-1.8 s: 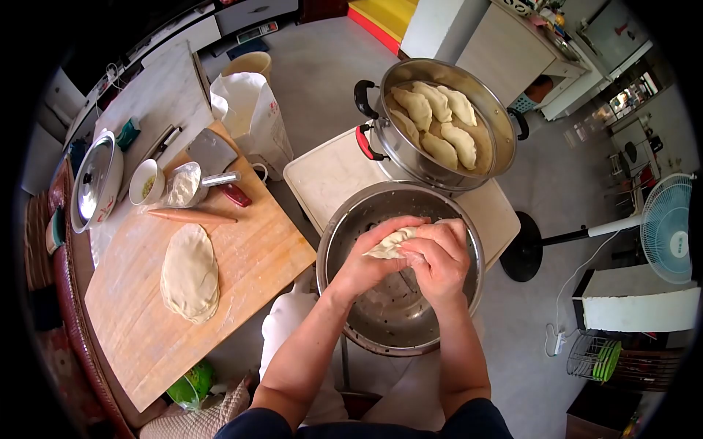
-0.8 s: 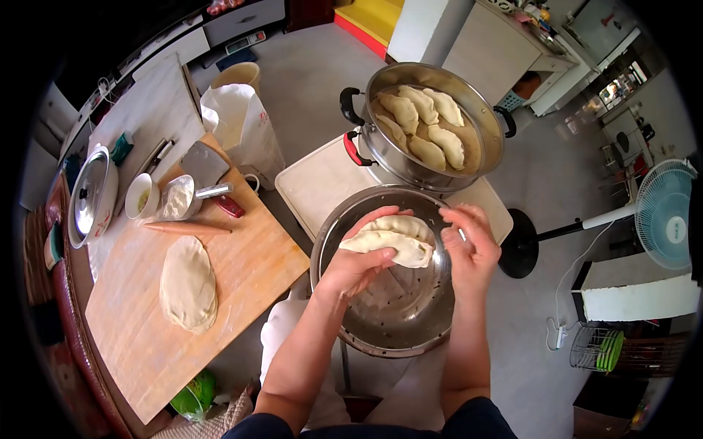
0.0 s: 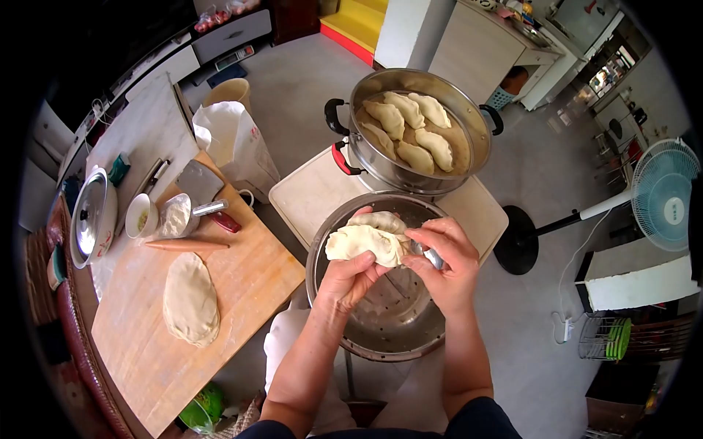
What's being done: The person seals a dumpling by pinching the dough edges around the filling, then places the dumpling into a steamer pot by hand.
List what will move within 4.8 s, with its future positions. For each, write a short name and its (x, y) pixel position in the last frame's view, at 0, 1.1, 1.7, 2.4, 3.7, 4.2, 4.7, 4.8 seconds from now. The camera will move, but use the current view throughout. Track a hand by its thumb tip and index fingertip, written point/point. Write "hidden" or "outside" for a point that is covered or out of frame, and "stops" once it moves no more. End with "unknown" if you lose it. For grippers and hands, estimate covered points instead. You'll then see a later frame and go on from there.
left hand: (374, 255)/(371, 208) (383, 256)/(371, 209) (383, 256)/(372, 211) (391, 265)/(379, 214) (353, 243)/(357, 202) (361, 245)/(362, 206) (365, 244)/(366, 206) (367, 244)/(367, 207)
right hand: (404, 257)/(413, 230) (405, 242)/(411, 234) (403, 242)/(407, 234) (394, 249)/(397, 237) (393, 258)/(407, 234) (398, 244)/(406, 234) (406, 242)/(411, 230) (400, 244)/(407, 231)

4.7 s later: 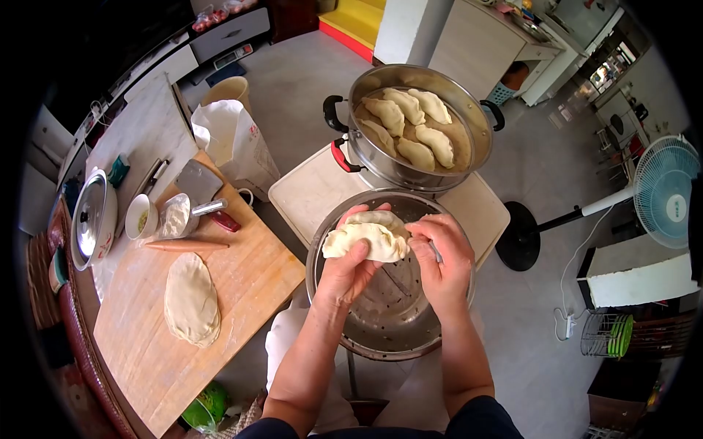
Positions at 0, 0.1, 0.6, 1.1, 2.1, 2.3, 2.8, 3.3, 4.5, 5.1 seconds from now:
pleated white dumpling: (367, 238) (366, 238) (363, 235) (366, 240) (390, 247) (398, 248) (419, 236) (419, 228) (412, 233) (465, 133)
right hand: (407, 241)/(412, 228) (400, 243)/(408, 230) (406, 243)/(411, 231) (397, 242)/(403, 229) (387, 279)/(393, 206) (391, 270)/(389, 213) (420, 243)/(410, 205) (415, 237)/(415, 204) (406, 242)/(410, 206) (459, 133)/(464, 119)

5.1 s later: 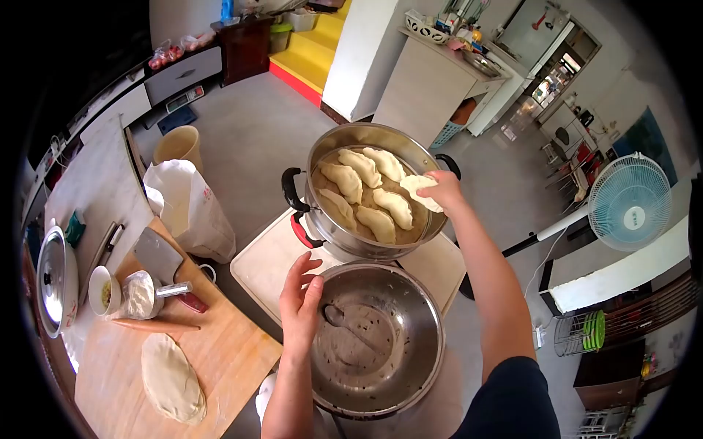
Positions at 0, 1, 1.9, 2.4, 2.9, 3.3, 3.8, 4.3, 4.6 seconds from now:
pleated white dumpling: (422, 191) (415, 199) (414, 198) (414, 198) (414, 197) (406, 190) stops
left hand: (320, 278)/(308, 254) (308, 273)/(299, 253) stops
right hand: (416, 193)/(421, 176) (408, 187)/(413, 179) (395, 167)/(392, 150) (407, 164)/(410, 152) (414, 200)/(410, 187) (409, 195)/(401, 176) (398, 185)/(401, 176) (429, 188)/(431, 182) (429, 201)/(433, 193)

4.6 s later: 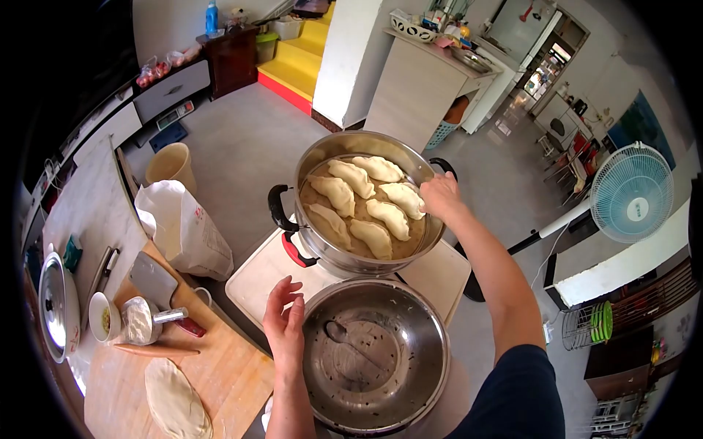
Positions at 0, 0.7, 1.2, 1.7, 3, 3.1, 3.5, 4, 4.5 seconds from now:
right hand: (425, 209)/(429, 200) (420, 200)/(426, 196) (387, 221)/(390, 201) (369, 226)/(372, 212) (425, 195)/(424, 196) (423, 192)/(422, 196) (421, 191)/(420, 194) (421, 191)/(422, 193) (411, 264)/(413, 261)

